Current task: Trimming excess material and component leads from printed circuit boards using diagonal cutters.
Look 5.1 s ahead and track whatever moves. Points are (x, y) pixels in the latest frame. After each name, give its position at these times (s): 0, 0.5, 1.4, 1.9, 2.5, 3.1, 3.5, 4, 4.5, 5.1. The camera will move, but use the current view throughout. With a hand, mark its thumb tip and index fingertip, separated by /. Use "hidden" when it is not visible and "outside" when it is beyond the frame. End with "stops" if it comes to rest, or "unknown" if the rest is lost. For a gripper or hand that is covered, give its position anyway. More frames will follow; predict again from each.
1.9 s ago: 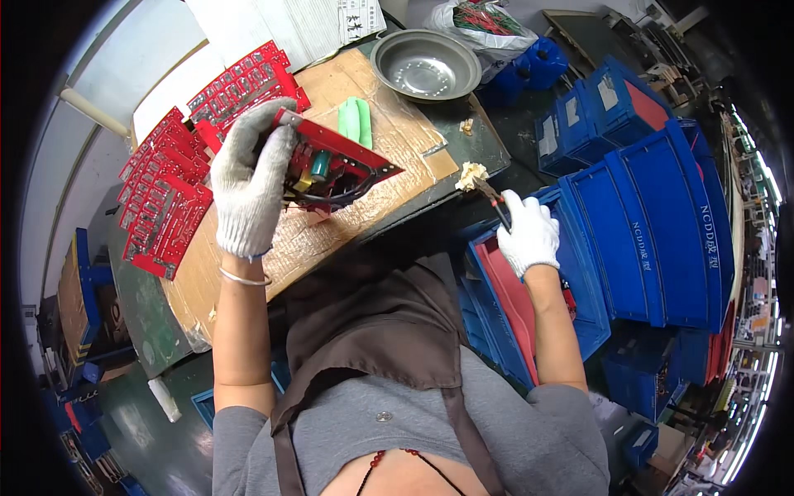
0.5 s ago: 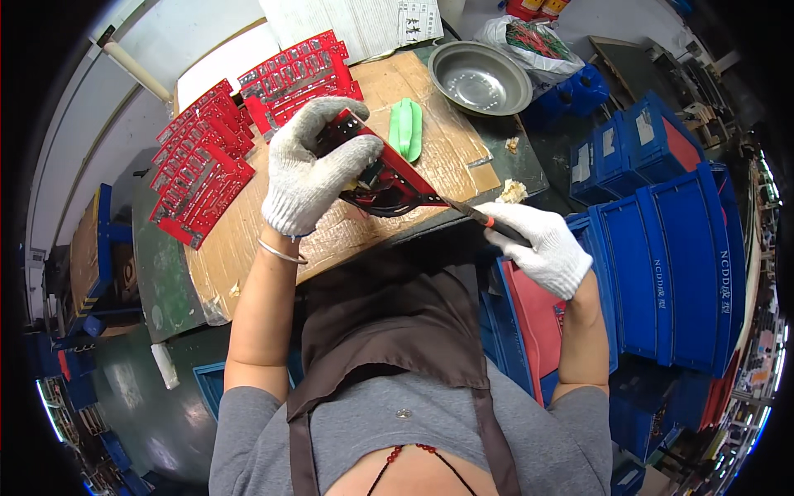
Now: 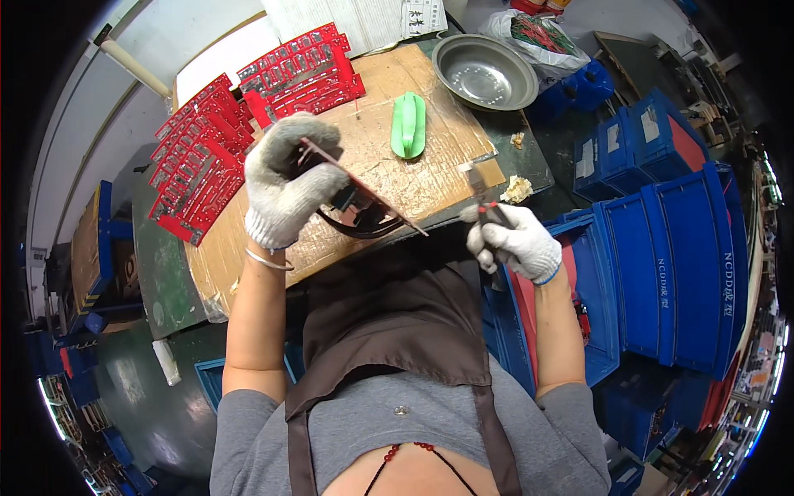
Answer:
red circuit board: (357, 192) (287, 201) (322, 211) (324, 208) stops
diagonal cutters: (485, 207) (532, 220) (427, 199) (381, 186) (388, 182) (384, 187) (387, 190) (386, 186) (395, 193) (537, 214)
left hand: (332, 173)/(325, 135) (191, 197)/(221, 147) (232, 216)/(276, 180) (235, 211)/(281, 178) (238, 211)/(280, 179) (239, 210)/(280, 180) (241, 208)/(279, 179) (239, 209)/(277, 179) (240, 206)/(277, 177) (239, 205)/(268, 180)
right hand: (479, 231)/(461, 221) (532, 247)/(538, 217) (443, 232)/(434, 185) (407, 205)/(385, 165) (418, 200)/(389, 165) (413, 208)/(388, 171) (414, 208)/(389, 175) (413, 203)/(390, 166) (416, 210)/(396, 177) (540, 235)/(542, 210)

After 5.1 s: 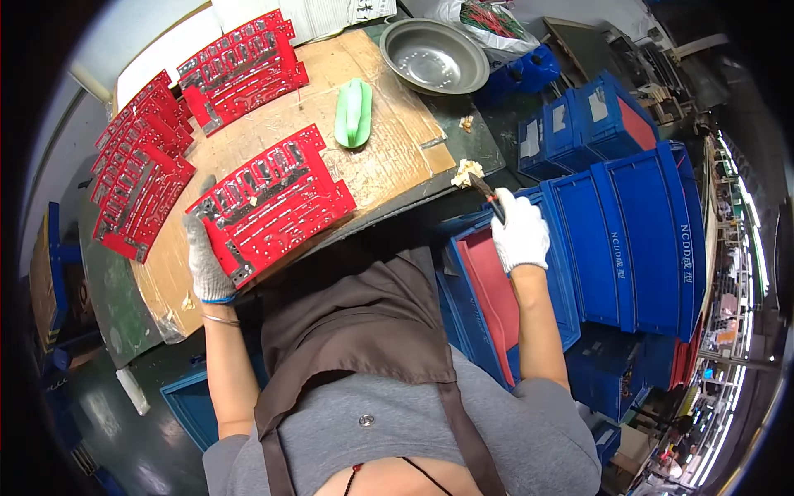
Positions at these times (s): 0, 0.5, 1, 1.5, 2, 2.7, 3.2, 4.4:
diagonal cutters: (489, 197) (517, 188) (302, 191) (301, 185) (301, 185) (325, 184) (495, 195) (433, 176)
left hand: (182, 214)/(210, 183) (189, 211)/(222, 179) (189, 210)/(222, 178) (188, 210)/(222, 179) (190, 211)/(223, 180) (191, 208)/(225, 178) (181, 215)/(211, 185) (194, 210)/(221, 182)
right hand: (493, 217)/(494, 193) (512, 214)/(526, 185) (340, 203)/(303, 165) (340, 192)/(305, 165) (339, 187)/(301, 158) (351, 193)/(321, 167) (497, 213)/(502, 195) (428, 205)/(431, 160)

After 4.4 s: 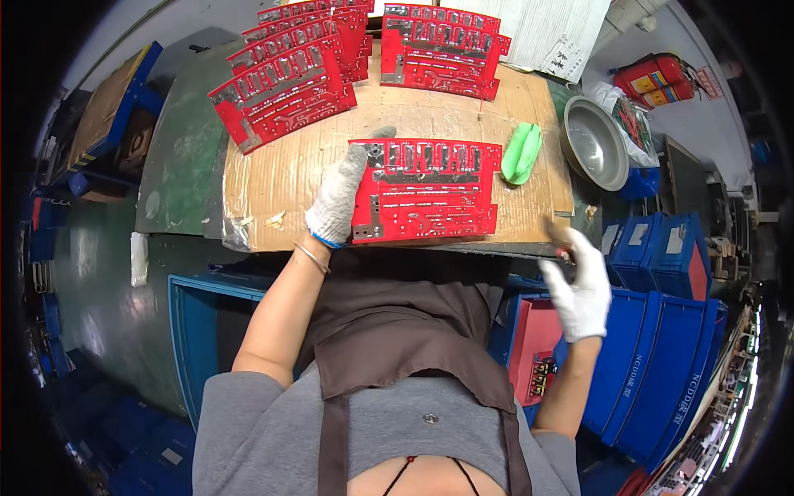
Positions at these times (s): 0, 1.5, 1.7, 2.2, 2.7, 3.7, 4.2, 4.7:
diagonal cutters: (561, 247) (521, 231) (569, 277) (573, 286) (573, 295) (452, 197) (435, 188) (431, 192)
left hand: (355, 143)/(381, 135) (353, 166)/(379, 151) (336, 164)/(360, 148) unknown
right hand: (545, 266)/(566, 233) (508, 249)/(525, 230) (556, 288)/(571, 277) (565, 307)/(583, 284) (557, 322)/(581, 298) (465, 225)/(468, 178) (463, 208)/(450, 170) (458, 213)/(450, 168)

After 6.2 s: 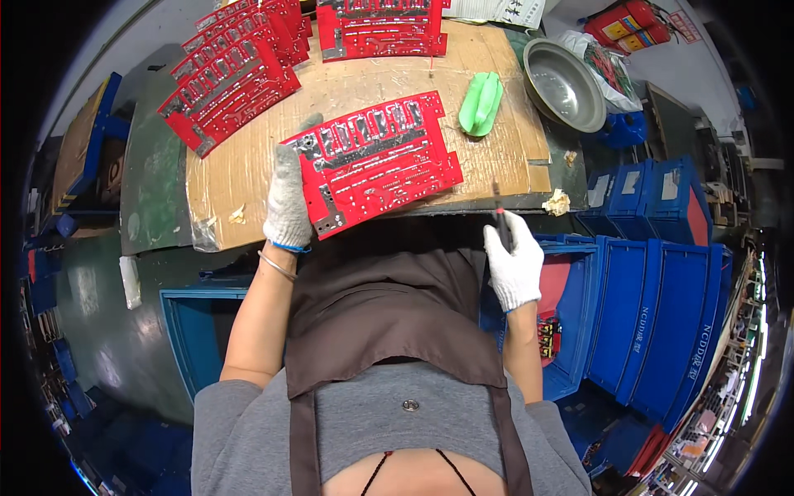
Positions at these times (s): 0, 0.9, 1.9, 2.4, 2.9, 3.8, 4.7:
red circuit board: (376, 162) (373, 164) (376, 165) (377, 163) (378, 163) (380, 165) (196, 117)
diagonal cutters: (500, 215) (456, 178) (458, 180) (451, 181) (392, 200) (494, 194) (560, 281)
left hand: (273, 143)/(315, 122) (276, 149)/(316, 124) (281, 148)/(320, 125) (281, 147)/(322, 124) (288, 145)/(322, 121) (285, 148)/(328, 123) (136, 130)/(145, 111)
right hand: (482, 232)/(495, 217) (457, 207)/(476, 165) (459, 210)/(473, 175) (457, 207)/(466, 172) (412, 227)/(407, 179) (484, 218)/(505, 188) (547, 284)/(553, 276)

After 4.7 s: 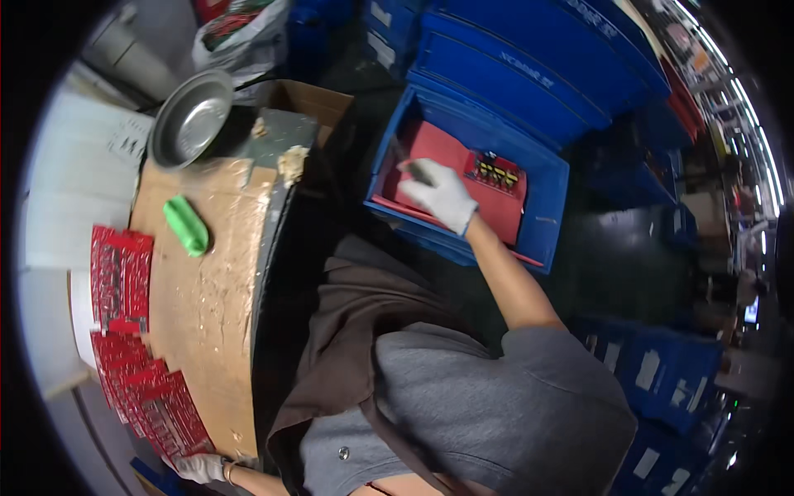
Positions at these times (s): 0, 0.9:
diagonal cutters: (408, 165) (478, 189)
left hand: (169, 461)/(158, 450) outside
right hand: (402, 184)/(401, 171) (475, 181)/(481, 179)

